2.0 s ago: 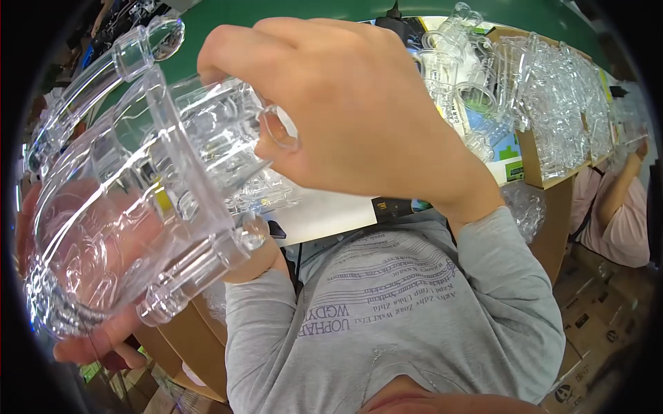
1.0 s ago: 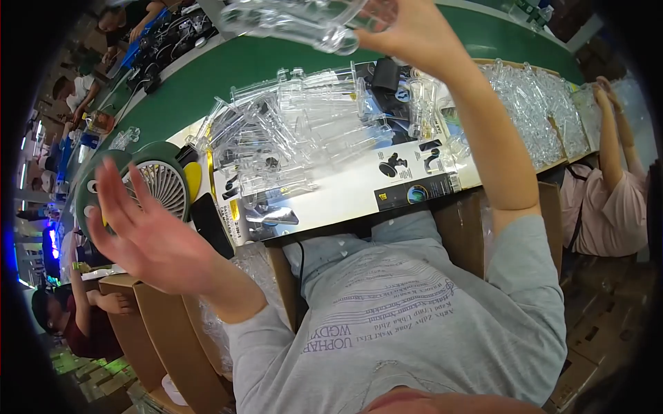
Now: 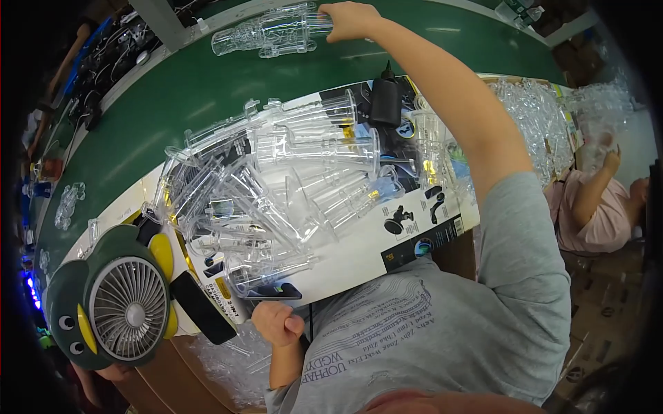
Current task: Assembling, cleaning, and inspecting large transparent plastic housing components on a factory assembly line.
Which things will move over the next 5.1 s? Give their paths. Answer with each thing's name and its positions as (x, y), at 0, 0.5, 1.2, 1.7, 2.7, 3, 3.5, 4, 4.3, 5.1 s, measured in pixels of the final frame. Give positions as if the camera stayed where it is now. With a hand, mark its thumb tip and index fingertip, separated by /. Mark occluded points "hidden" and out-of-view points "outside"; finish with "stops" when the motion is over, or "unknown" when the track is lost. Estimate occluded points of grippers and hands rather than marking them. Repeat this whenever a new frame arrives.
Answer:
large clear plastic housing assembly: (271, 32) (266, 42) (129, 217) stops
left hand: (288, 314)/(288, 308) (295, 279)/(292, 283) (290, 291)/(289, 297) (251, 377)/(253, 378) (209, 389)/(209, 389) (204, 393)/(197, 402) (139, 386)/(135, 393) (179, 400)/(178, 397) (232, 389)/(229, 384) (196, 408)/(195, 410)
right hand: (332, 34)/(328, 19) (343, 21)/(326, 2) outside (503, 169)/(496, 159) (389, 247)/(381, 250) (369, 260)/(363, 266) (366, 252)/(360, 259) (365, 245)/(359, 250) stops

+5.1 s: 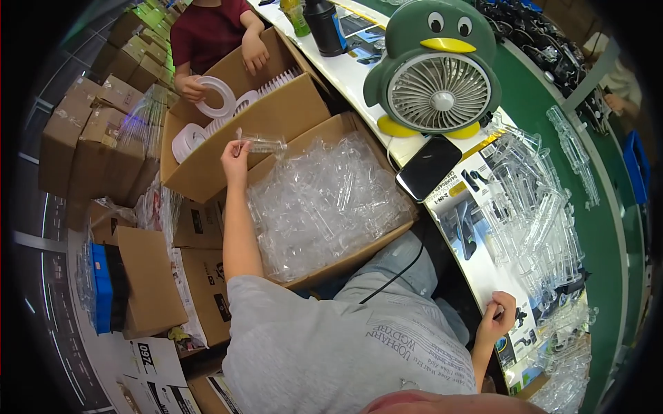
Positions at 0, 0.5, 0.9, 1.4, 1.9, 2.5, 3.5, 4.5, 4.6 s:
clear plastic flanged tube: (262, 144) (265, 124) (265, 131) (405, 235) (426, 242) (414, 198) (465, 196) (455, 200) (456, 199)
left hand: (248, 142)/(244, 140) (245, 123)/(244, 124) (241, 122)/(238, 131) (394, 264)/(383, 262) (405, 265)/(398, 261) (390, 237)/(411, 202) (320, 218)/(377, 186) (322, 166)/(319, 165) (310, 157)/(308, 153)
right hand: (496, 301)/(495, 298) (493, 302)/(493, 299) (493, 302)/(494, 300) (408, 274)/(434, 216) (422, 233)/(435, 205) (447, 222)/(457, 191) (480, 227)/(498, 198) (466, 234)/(485, 204) (466, 234)/(485, 204)

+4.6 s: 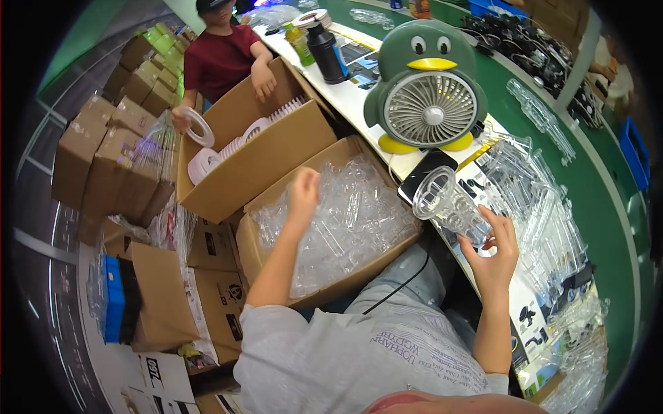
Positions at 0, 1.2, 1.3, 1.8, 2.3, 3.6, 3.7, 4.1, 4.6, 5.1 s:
clear plastic flanged tube: (454, 207) (389, 231) (385, 233) (383, 235) (381, 230) (378, 228) (378, 229) (380, 229) (359, 207) (367, 223)
left hand: (317, 178)/(316, 175) (309, 208)/(307, 197) (305, 209)/(306, 195) (293, 181)/(291, 181) (283, 197)/(281, 198) (301, 211)/(310, 201) (306, 212)/(316, 203) (272, 196)/(271, 195) (321, 221)/(321, 199) (430, 244)/(427, 209)
right hand: (466, 240)/(481, 208) (393, 258)/(419, 237) (387, 258)/(410, 242) (385, 259)/(407, 244) (383, 250)/(403, 239) (379, 250)/(400, 238) (380, 250)/(401, 239) (383, 252)/(403, 242) (367, 234)/(387, 222) (366, 215)/(389, 199)

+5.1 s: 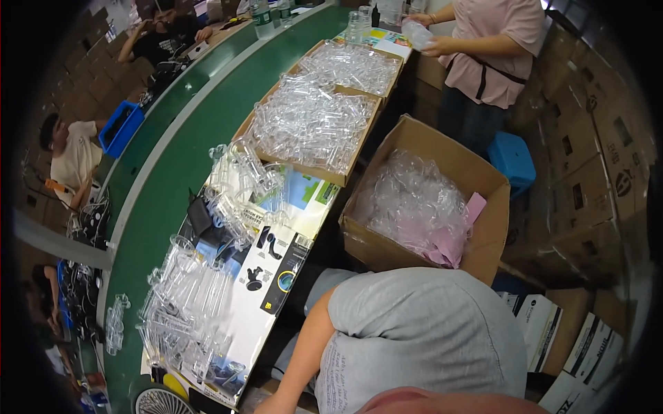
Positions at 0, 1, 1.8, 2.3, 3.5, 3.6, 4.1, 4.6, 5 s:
left hand: (247, 413)/(230, 413) outside outside outside (275, 410)/(277, 413) outside outside outside outside
right hand: outside outside outside outside (308, 411)/(290, 413) outside (296, 413)/outside outside outside

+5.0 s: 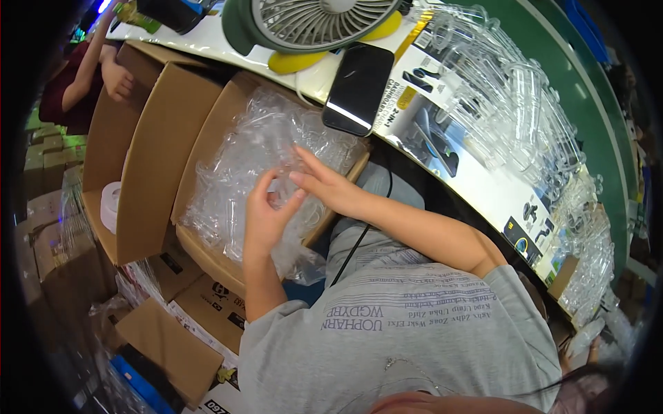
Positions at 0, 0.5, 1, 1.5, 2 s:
clear plastic flanged tube: (285, 181) (310, 206) (314, 201) (312, 187) (312, 187)
left hand: (296, 190)/(286, 171) (329, 186)/(319, 187) (289, 160)/(275, 177) (262, 135)/(252, 149) (288, 201)/(273, 170)
right hand: (293, 176)/(288, 146) (315, 187)/(294, 190) (326, 202)/(305, 208) (319, 215)/(320, 164) (323, 215)/(327, 164)

